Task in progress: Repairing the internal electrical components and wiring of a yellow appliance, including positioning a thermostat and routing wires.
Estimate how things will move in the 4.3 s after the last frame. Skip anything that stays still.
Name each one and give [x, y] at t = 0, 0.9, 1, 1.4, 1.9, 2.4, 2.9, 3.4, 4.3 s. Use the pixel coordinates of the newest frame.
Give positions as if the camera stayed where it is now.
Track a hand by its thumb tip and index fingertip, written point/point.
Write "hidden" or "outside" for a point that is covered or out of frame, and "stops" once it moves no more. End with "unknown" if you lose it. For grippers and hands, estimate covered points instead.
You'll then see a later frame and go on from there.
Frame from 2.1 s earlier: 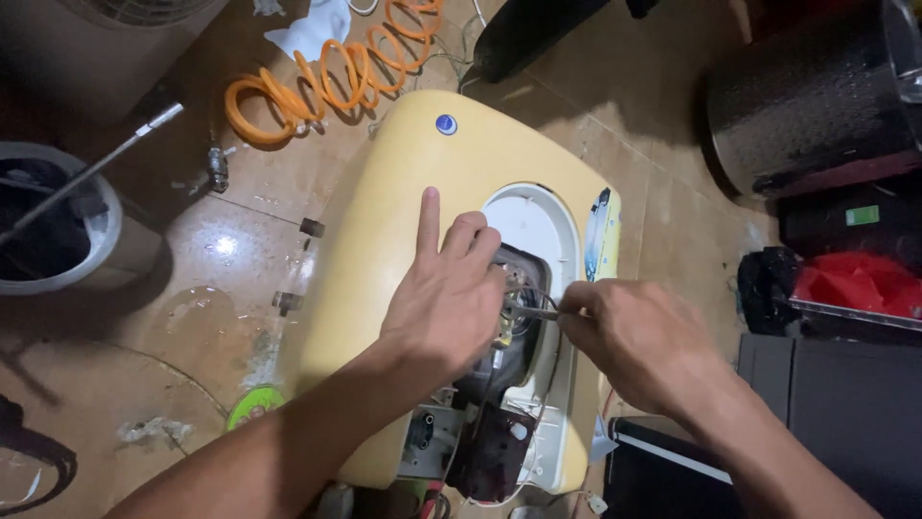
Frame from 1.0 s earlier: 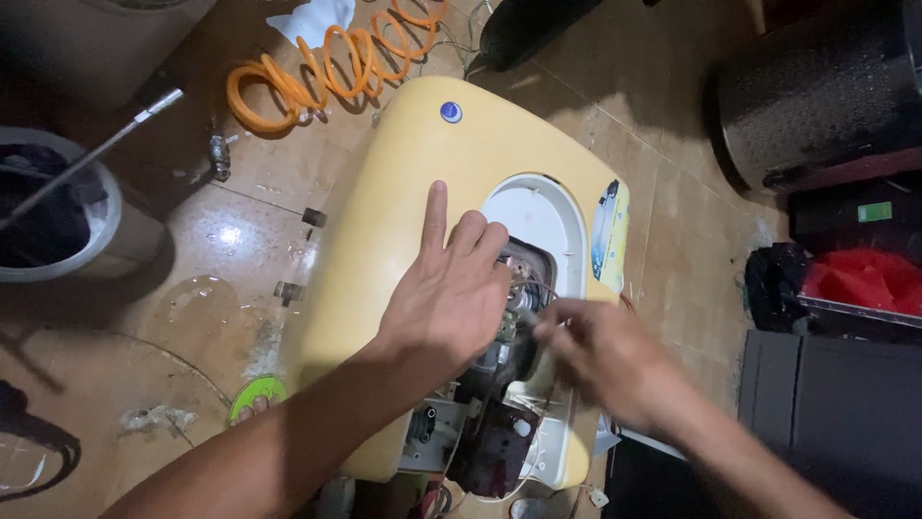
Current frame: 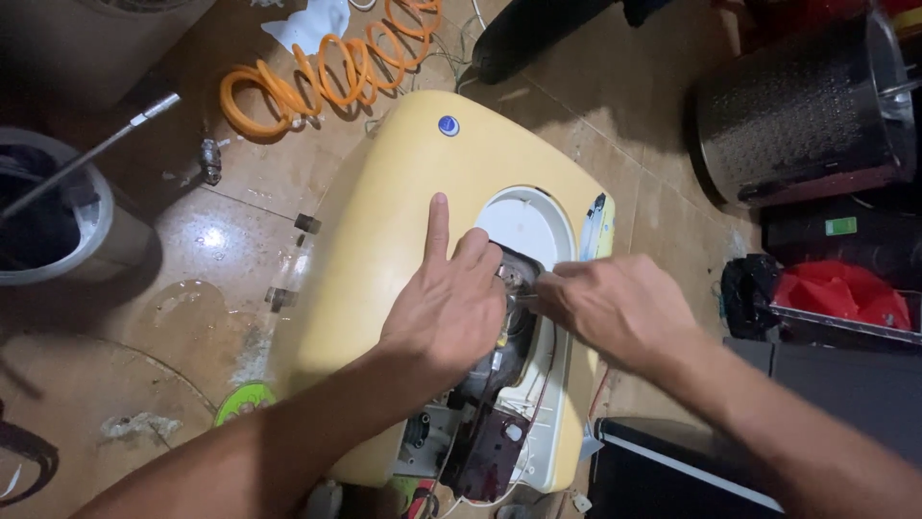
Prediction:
silver combination wrench: [529, 298] [523, 311] [520, 309] [526, 307] [527, 328] [527, 317] [539, 318] [528, 323] [519, 313]
right hand: [536, 297]/[573, 310] [532, 319]/[549, 343] [535, 323]/[562, 337] [537, 310]/[557, 308] [539, 336]/[554, 378] [530, 317]/[545, 349] [544, 320]/[565, 352] [531, 327]/[554, 367] [532, 319]/[537, 347]

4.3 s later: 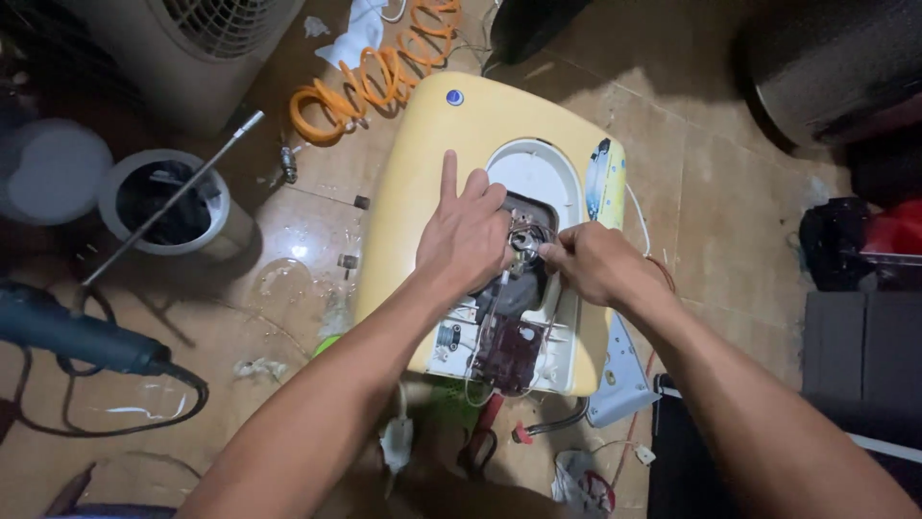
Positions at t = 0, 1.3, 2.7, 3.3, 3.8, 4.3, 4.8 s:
silver combination wrench: [536, 247] [533, 262] [535, 236] [570, 243] [603, 266] [549, 249] hidden
right hand: [547, 249]/[557, 275] [540, 256]/[546, 281] [564, 223]/[569, 232] [561, 248]/[566, 247] [588, 269]/[591, 268] [559, 236]/[563, 249] [542, 258]/[547, 263]

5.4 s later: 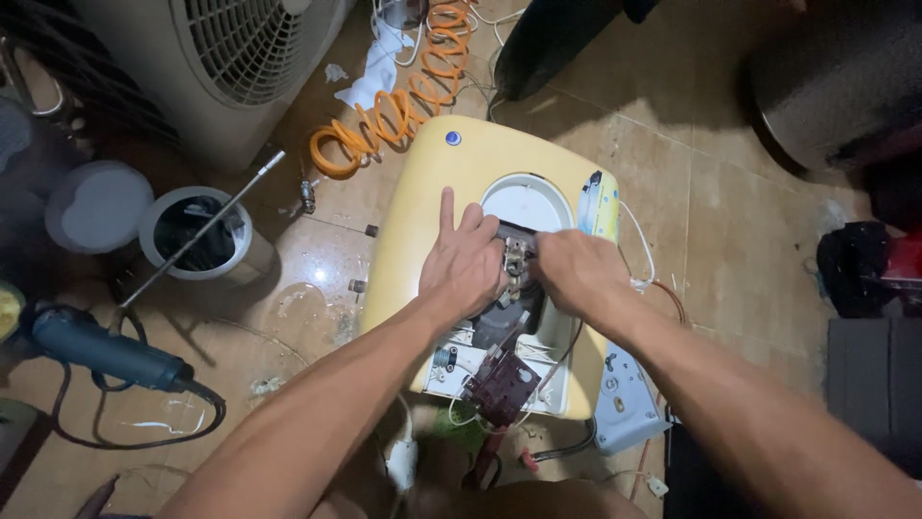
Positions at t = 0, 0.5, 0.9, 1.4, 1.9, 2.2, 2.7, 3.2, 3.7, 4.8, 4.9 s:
silver combination wrench: hidden hidden [536, 275] [545, 240] [553, 207] [532, 207] [540, 213] stops
right hand: [545, 252]/[546, 259] [540, 261]/[548, 270] [544, 257]/[553, 268] [533, 268]/[552, 280] [554, 216]/[559, 208] [534, 221]/[541, 208] [519, 265]/[521, 256] [517, 267]/[517, 256] [515, 272]/[515, 260] stops

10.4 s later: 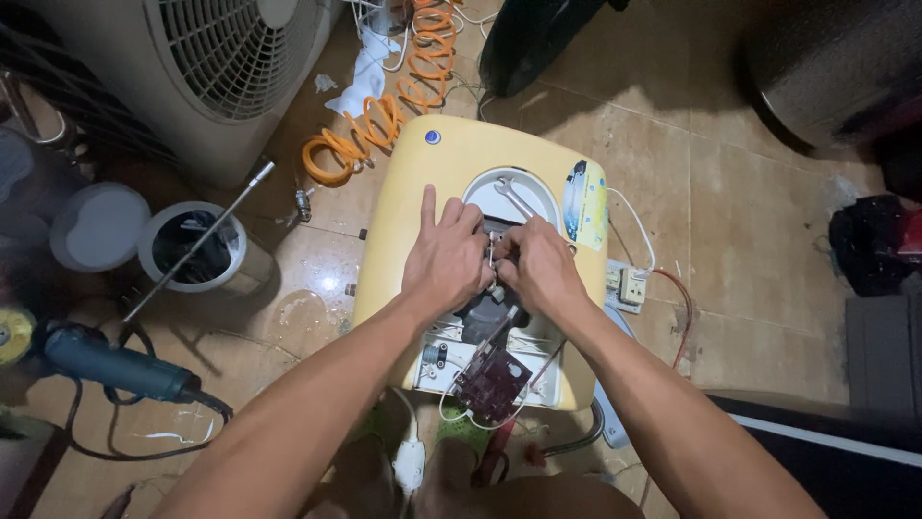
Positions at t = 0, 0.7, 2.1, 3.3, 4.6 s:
metal bracket with round flange: [493, 257] [498, 259] [515, 250] [508, 257] [500, 255]
right hand: [501, 266]/[500, 254] [536, 212]/[527, 213] [537, 248]/[540, 243] [507, 277]/[521, 280] [495, 296]/[517, 285]

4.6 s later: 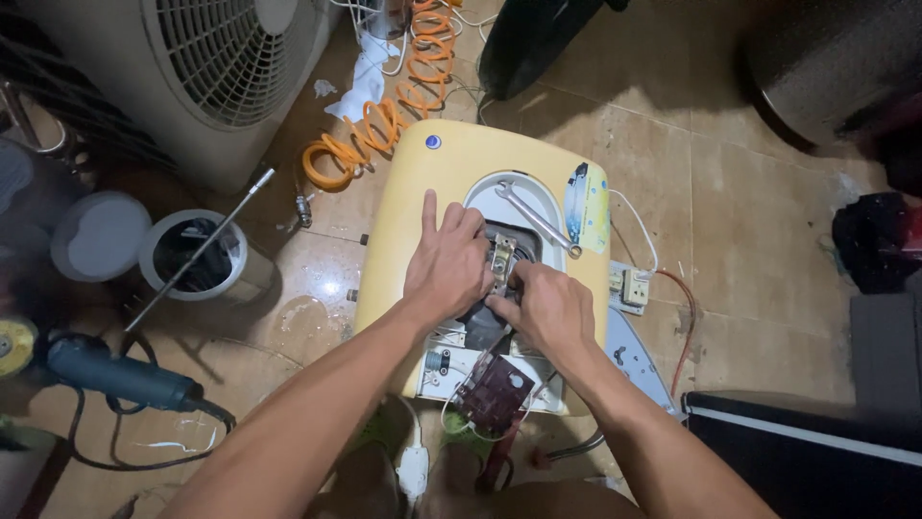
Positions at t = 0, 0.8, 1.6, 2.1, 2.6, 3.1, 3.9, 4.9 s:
metal bracket with round flange: [500, 264] [500, 263] [501, 263] [500, 264] [504, 263] [516, 259] [513, 262] [522, 263]
left hand: [481, 266]/[473, 256] [485, 265]/[473, 260] [484, 263]/[471, 260] [483, 263]/[472, 259] [489, 263]/[476, 261] [505, 260]/[491, 257] [502, 269]/[496, 264] [512, 267]/[503, 264]
right hand: [497, 305]/[519, 293] [525, 301]/[543, 286] [494, 304]/[516, 287] [568, 249]/[569, 232] [569, 236]/[570, 227] [663, 324]/[659, 320] [643, 389]/[650, 374] [681, 357]/[672, 341]

